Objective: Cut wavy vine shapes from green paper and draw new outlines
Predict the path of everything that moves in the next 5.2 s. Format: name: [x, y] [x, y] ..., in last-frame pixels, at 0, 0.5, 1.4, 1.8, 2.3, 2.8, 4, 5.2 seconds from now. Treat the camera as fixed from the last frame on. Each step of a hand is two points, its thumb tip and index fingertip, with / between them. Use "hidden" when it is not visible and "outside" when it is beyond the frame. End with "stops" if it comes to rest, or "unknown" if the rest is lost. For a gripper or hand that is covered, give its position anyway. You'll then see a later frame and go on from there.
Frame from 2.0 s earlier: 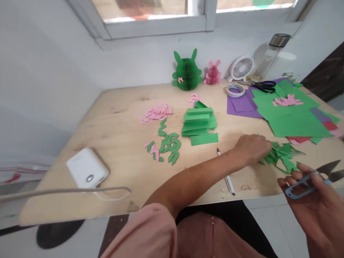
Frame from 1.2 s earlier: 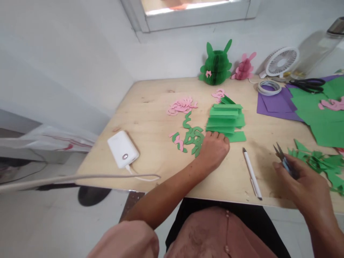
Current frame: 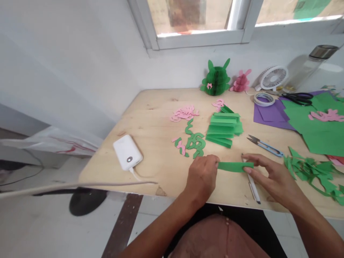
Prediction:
folded green paper rectangle: [235, 166] [228, 176] [217, 168] [216, 168] [218, 168] [222, 171] [217, 170] [217, 170]
left hand: [214, 164]/[219, 165] [213, 179]/[216, 178] [216, 189]/[220, 178] [204, 179]/[210, 172] [213, 182]/[217, 175] [218, 186]/[222, 177] [199, 150]/[197, 148] [201, 147]/[199, 145]
right hand: [247, 168]/[245, 162] [234, 171]/[240, 180] [225, 171]/[221, 165] [220, 177]/[216, 169] [235, 182]/[229, 172] [238, 184]/[233, 174] [221, 184]/[218, 173] [221, 184]/[218, 173]

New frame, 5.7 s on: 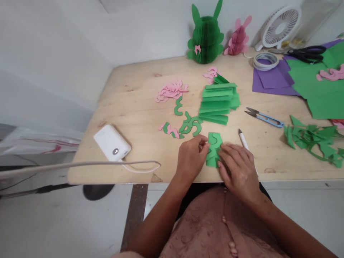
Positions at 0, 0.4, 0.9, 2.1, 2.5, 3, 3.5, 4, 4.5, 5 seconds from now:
left hand: [206, 145]/[209, 143] [193, 142]/[196, 138] [208, 166]/[211, 158] [209, 161]/[215, 150] [211, 160]/[215, 150] [210, 160]/[213, 148] [206, 158]/[212, 149] [211, 163]/[212, 150] stops

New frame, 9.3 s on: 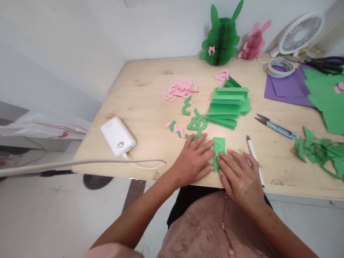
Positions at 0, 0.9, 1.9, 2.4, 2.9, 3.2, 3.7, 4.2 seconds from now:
left hand: [214, 167]/[214, 156] [212, 168]/[215, 157] [207, 168]/[215, 157] [207, 167]/[214, 155] [208, 167]/[214, 154] [209, 168]/[215, 155] [211, 175]/[217, 158] [212, 175]/[215, 156]

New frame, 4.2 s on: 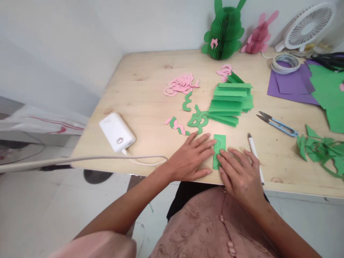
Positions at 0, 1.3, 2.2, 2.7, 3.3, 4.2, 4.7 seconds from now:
white pen: [256, 158] [256, 158] [256, 158] [254, 159] [250, 159] [235, 171] [234, 171]
left hand: [212, 173]/[215, 154] [214, 163]/[216, 155] stops
right hand: [221, 167]/[217, 158] [221, 167]/[216, 159] [263, 140]/[252, 135] [252, 142]/[249, 146] [254, 142]/[254, 148] [228, 157]/[220, 148] [227, 157]/[218, 148]

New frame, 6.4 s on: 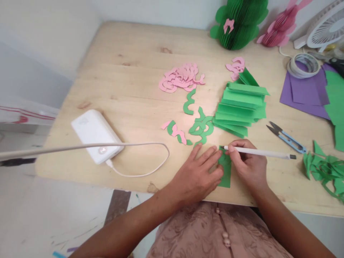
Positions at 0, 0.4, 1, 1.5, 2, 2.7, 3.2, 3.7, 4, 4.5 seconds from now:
white pen: [257, 152] [256, 152] [255, 153] [256, 154] [256, 154] [257, 155] [257, 155] [259, 156] [260, 157] [261, 158]

